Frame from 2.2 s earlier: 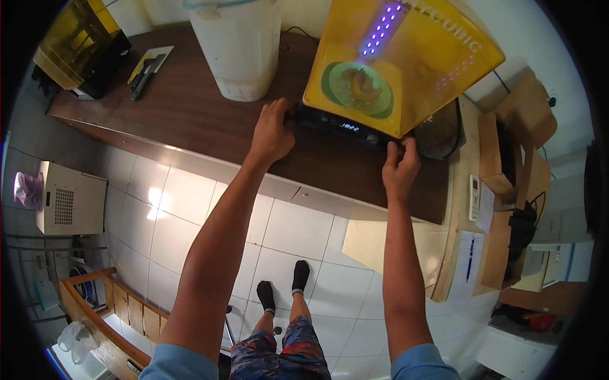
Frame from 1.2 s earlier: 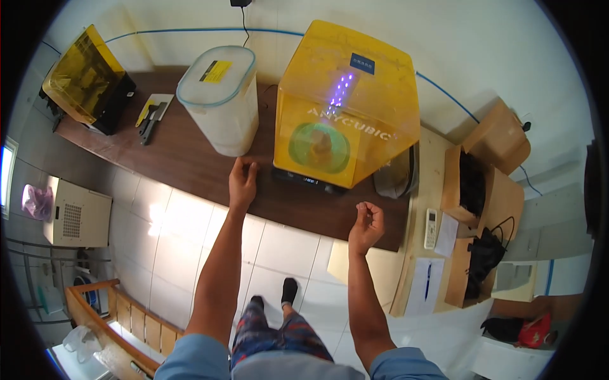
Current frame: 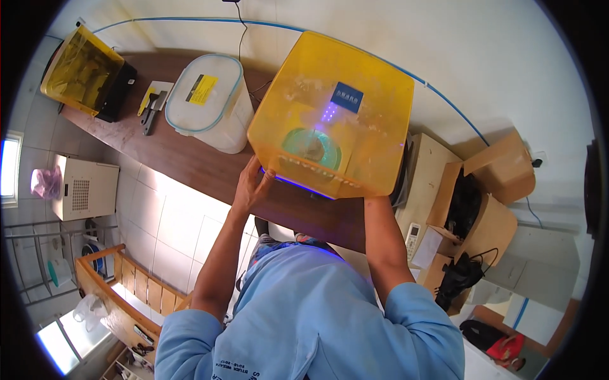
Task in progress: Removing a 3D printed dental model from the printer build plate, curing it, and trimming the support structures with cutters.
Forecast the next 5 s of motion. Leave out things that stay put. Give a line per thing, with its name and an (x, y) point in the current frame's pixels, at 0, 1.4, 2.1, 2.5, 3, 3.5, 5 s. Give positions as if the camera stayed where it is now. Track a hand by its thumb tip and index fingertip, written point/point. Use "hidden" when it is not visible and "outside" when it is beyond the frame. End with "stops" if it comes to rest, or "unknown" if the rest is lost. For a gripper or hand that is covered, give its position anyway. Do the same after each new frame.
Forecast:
yellow translucent Anycubic cover with blue sticker: (333, 116) (344, 109) (345, 108) (344, 107) (340, 109) (335, 114) (414, 61)
left hand: (276, 167)/(271, 153) (283, 158)/(275, 136) (283, 157)/(276, 136) (282, 156)/(275, 135) (280, 157)/(273, 138) (278, 161)/(271, 143) (307, 98)/(284, 61)

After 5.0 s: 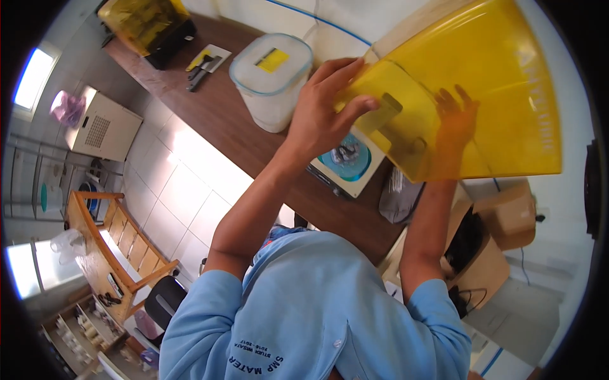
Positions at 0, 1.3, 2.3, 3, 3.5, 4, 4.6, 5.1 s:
yellow translucent Anycubic cover with blue sticker: (462, 100) (206, 85) (200, 79) stops
gray 3D printed dental model: (346, 152) (346, 152) (346, 152) (346, 152) (346, 152) (346, 157) (350, 158) (338, 166)
left hand: (377, 100)/(365, 65) (191, 124)/(192, 112) (298, 179)/(292, 152) (306, 168)/(300, 145) (299, 164)/(294, 143) (329, 184)/(328, 144) (332, 178)/(335, 145) (329, 176)/(331, 164)
right hand: (470, 101)/(457, 87) (253, 105)/(262, 90) (345, 211)/(375, 195) (337, 201)/(370, 184) (369, 187)/(382, 174) (342, 173)/(352, 149) (346, 174)/(354, 150) (335, 194)/(343, 160)

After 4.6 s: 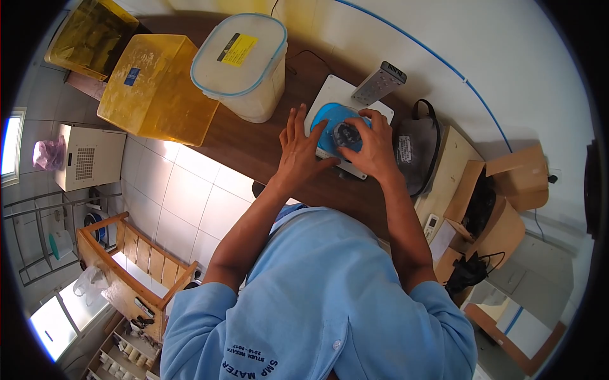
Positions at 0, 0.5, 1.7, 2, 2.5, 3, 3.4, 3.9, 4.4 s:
gray 3D printed dental model: (346, 136) (335, 155) (335, 162) (335, 163) (339, 158) (340, 160) (341, 159) (342, 162) (343, 165)
left hand: (330, 157)/(327, 121) (328, 163)/(326, 147) (319, 163)/(328, 152) (319, 164)/(328, 152) (327, 173)/(324, 150) (327, 171)/(324, 147) (331, 175)/(326, 149) (328, 179)/(328, 157) (327, 179)/(329, 160)
right hand: (344, 150)/(349, 124) (338, 180)/(340, 144) (347, 167)/(342, 151) (347, 167)/(342, 151) (347, 166)/(344, 152) (348, 167)/(345, 154) (348, 166)/(346, 151) (348, 168)/(350, 151) (347, 172)/(348, 153)

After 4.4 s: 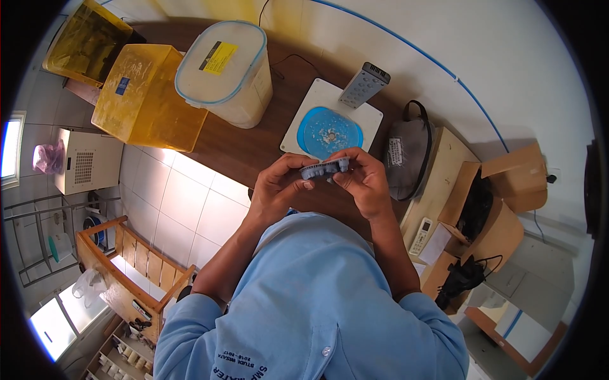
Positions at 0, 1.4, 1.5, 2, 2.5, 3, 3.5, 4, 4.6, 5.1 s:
gray 3D printed dental model: (325, 169) (316, 165) (315, 165) (315, 165) (324, 163) (326, 169) (317, 181) (316, 181) (320, 177) (320, 171)
left hand: (312, 184)/(313, 164) (312, 172)/(313, 157) (313, 173)/(313, 157) (312, 174)/(312, 156) (303, 170)/(307, 155) (299, 166)/(306, 156) (305, 170)/(310, 155) (311, 174)/(314, 158) (308, 170)/(309, 154) (311, 178)/(308, 145)
right hand: (333, 176)/(334, 157) (321, 180)/(322, 161) (321, 182)/(321, 161) (321, 181)/(322, 162) (346, 159)/(336, 149) (345, 160)/(338, 146) (338, 179)/(339, 160) (320, 210)/(327, 183) (326, 205)/(346, 165) (336, 192)/(345, 157)

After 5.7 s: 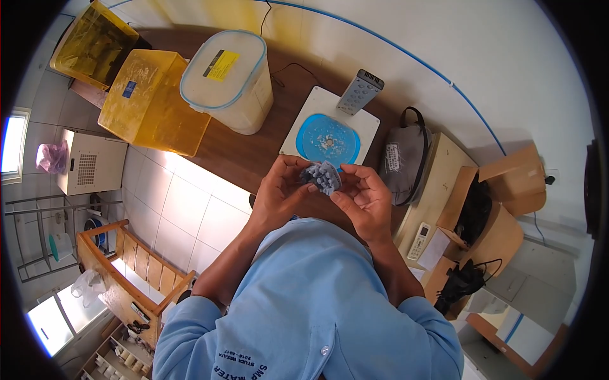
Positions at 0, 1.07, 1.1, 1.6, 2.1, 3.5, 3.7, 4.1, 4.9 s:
gray 3D printed dental model: (322, 177) (326, 178) (327, 179) (327, 179) (327, 185) (324, 215) (317, 201) (315, 194) (320, 195)
left hand: (314, 188)/(307, 166) (315, 191)/(309, 169) (314, 190)/(309, 170) (316, 193)/(311, 174) (322, 207)/(309, 180) (316, 219)/(322, 200) (307, 212)/(313, 200) (309, 208)/(312, 193) (312, 207)/(310, 194)
right hand: (334, 195)/(343, 166) (338, 190)/(341, 172) (341, 186)/(343, 168) (343, 180)/(345, 171) (344, 181)/(350, 171) (325, 195)/(315, 195) (340, 181)/(324, 181) (339, 194)/(334, 185) (340, 197)/(336, 192)

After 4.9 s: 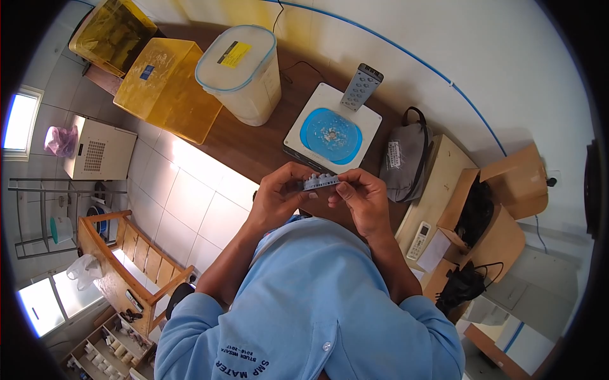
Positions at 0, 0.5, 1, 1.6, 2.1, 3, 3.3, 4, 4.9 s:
yellow translucent Anycubic cover with blue sticker: (169, 89) (169, 89) (169, 89) (169, 89) (169, 89) (169, 89) (169, 89) (101, 67) (421, 18)
gray 3D printed dental model: (321, 181) (322, 185) (324, 186) (322, 184) (323, 183) (257, 160) (208, 148) (129, 117) (565, 200)
left hand: (312, 194)/(311, 180) (318, 198)/(316, 170) (323, 211)/(319, 167) (321, 209)/(316, 165) (323, 210)/(318, 163) (121, 146)/(118, 133) (120, 105)/(130, 98) (70, 105)/(73, 95) unknown
right hand: (339, 184)/(336, 180) (342, 177)/(340, 183) (344, 174)/(341, 183) (331, 187)/(339, 181) (333, 182)/(338, 185) (248, 162)/(246, 148) (199, 142)/(198, 141) (113, 141)/(111, 129) (587, 186)/(576, 185)

